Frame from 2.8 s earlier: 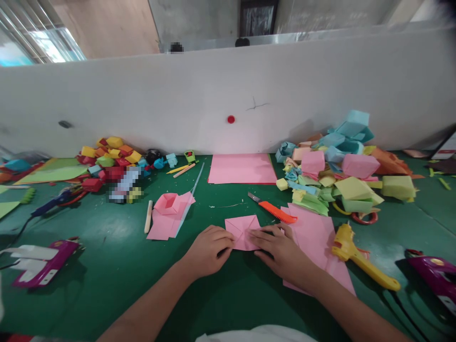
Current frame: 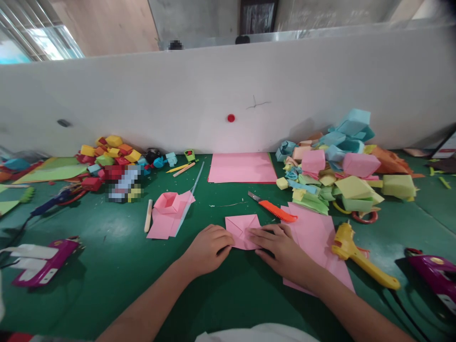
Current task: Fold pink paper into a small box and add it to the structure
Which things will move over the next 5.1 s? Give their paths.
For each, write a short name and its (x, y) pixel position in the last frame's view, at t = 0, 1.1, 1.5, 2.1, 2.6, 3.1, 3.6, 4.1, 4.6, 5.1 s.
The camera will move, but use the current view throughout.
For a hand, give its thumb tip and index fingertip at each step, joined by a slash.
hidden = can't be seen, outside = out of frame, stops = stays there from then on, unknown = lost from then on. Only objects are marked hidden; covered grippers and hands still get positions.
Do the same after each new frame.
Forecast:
left hand: (229, 245)/(235, 249) (234, 253)/(237, 257) (234, 254)/(238, 256) (233, 254)/(237, 257) (233, 253)/(237, 256) (231, 249)/(237, 249) (230, 249)/(234, 255) (229, 248)/(233, 254) (226, 246)/(231, 251) (225, 244)/(230, 248)

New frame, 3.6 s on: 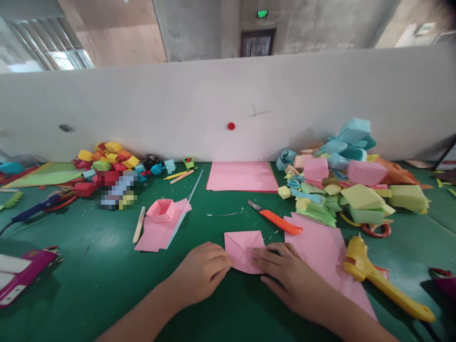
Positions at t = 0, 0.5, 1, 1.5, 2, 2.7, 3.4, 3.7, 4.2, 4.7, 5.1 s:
left hand: (228, 266)/(233, 274) (227, 264)/(232, 272) (224, 261)/(230, 268) (223, 259)/(229, 265) (225, 257)/(232, 261) (226, 260)/(232, 265) (227, 263)/(232, 269) stops
right hand: (266, 278)/(248, 264) (266, 278)/(247, 263) (264, 276)/(246, 260) (263, 274)/(245, 255) (264, 275)/(246, 256) (266, 276)/(247, 256) (267, 277)/(247, 256) (267, 278)/(247, 256) (267, 278)/(247, 256) (267, 277)/(247, 255) (268, 278)/(248, 259)

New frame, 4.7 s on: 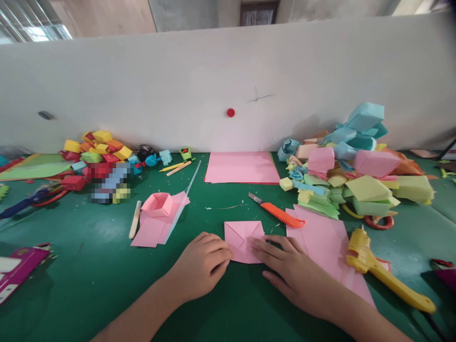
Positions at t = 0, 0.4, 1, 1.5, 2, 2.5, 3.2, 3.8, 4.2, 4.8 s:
left hand: (227, 258)/(233, 264) (227, 258)/(232, 266) (227, 254)/(238, 259) (224, 247)/(230, 250) (224, 242)/(234, 241) (224, 245)/(240, 243) (233, 253)/(249, 249) (237, 252)/(249, 246) (238, 259)/(252, 244) (238, 261)/(252, 245)
right hand: (268, 271)/(247, 249) (269, 272)/(248, 253) (267, 264)/(251, 259) (272, 254)/(261, 257) (268, 243)/(256, 236) (271, 247)/(259, 241) (272, 256)/(267, 262) (278, 259)/(258, 251) (282, 253)/(261, 241) (277, 246)/(267, 229)

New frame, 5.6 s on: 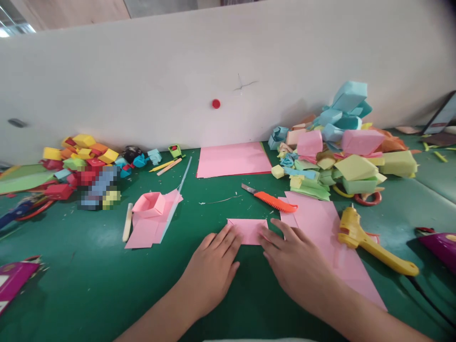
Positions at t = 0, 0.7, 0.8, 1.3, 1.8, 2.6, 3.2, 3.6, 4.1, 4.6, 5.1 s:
small folded pink paper: (247, 232) (247, 231) (248, 231) (248, 231) (249, 231) (248, 232) (248, 231) (249, 232) (248, 241) stops
left hand: (237, 260)/(244, 237) (246, 275)/(249, 241) (246, 276)/(250, 242) (245, 280)/(250, 243) (245, 280)/(252, 242) (238, 248)/(242, 246) (241, 229)/(234, 241) (236, 231)/(240, 225) (238, 244)/(242, 241) (248, 259)/(252, 240) (246, 270)/(252, 244)
right hand: (266, 251)/(257, 239) (261, 268)/(257, 239) (257, 271)/(255, 238) (260, 288)/(256, 245) (283, 251)/(275, 244) (269, 240)/(272, 250) (260, 230)/(255, 229) (263, 229)/(249, 223) (270, 247)/(253, 243) (273, 257)/(253, 247) (283, 260)/(262, 250)

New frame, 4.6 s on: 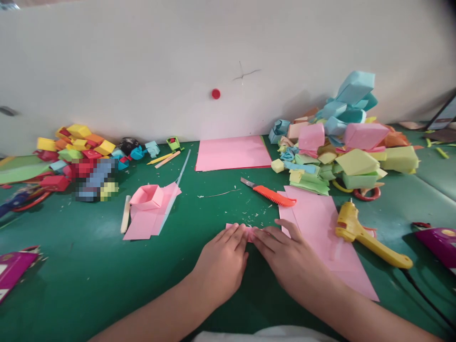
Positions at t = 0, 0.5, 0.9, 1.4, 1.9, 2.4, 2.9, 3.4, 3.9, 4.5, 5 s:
small folded pink paper: (247, 234) (248, 234) (251, 233) (247, 236) (248, 237) (251, 240) (250, 244) (250, 245) (249, 242) (245, 252) (246, 248)
left hand: (245, 251)/(250, 233) (243, 263)/(250, 237) (237, 265)/(247, 238) (232, 245)/(242, 243) (224, 238)/(237, 228) (226, 235)/(239, 233) (230, 238)/(235, 224) (230, 236)/(236, 229) (238, 253)/(249, 246) (230, 252)/(247, 230) (228, 248)/(235, 248)
right hand: (269, 250)/(250, 240) (280, 253)/(259, 243) (278, 247)/(266, 251) (268, 239)/(265, 245) (267, 247)/(255, 230) (272, 241)/(251, 225) (271, 244)/(251, 232) (271, 244)/(250, 232) (264, 246)/(251, 247) (260, 253)/(250, 251) (263, 245)/(255, 243)

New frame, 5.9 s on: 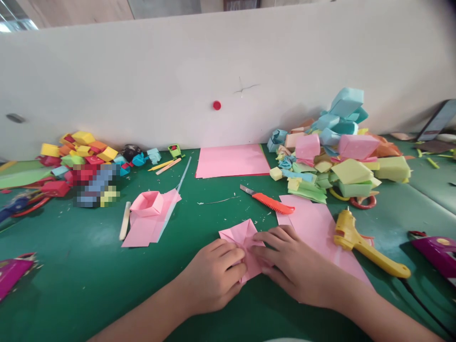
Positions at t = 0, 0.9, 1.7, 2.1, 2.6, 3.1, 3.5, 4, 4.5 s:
left hand: (243, 275)/(246, 275) (233, 255)/(241, 254) (230, 248)/(240, 244) (235, 253)/(239, 253) (238, 256)/(244, 254) (238, 268)/(252, 258) (243, 290)/(252, 259) (231, 260)/(238, 259) (230, 262)/(239, 261)
right hand: (268, 266)/(251, 254) (263, 255)/(260, 260) (260, 242)/(250, 240) (262, 240)/(254, 240) (263, 254)/(254, 259) (264, 254)/(255, 261) (264, 272)/(255, 258) (270, 262)/(255, 263) (269, 260)/(258, 268)

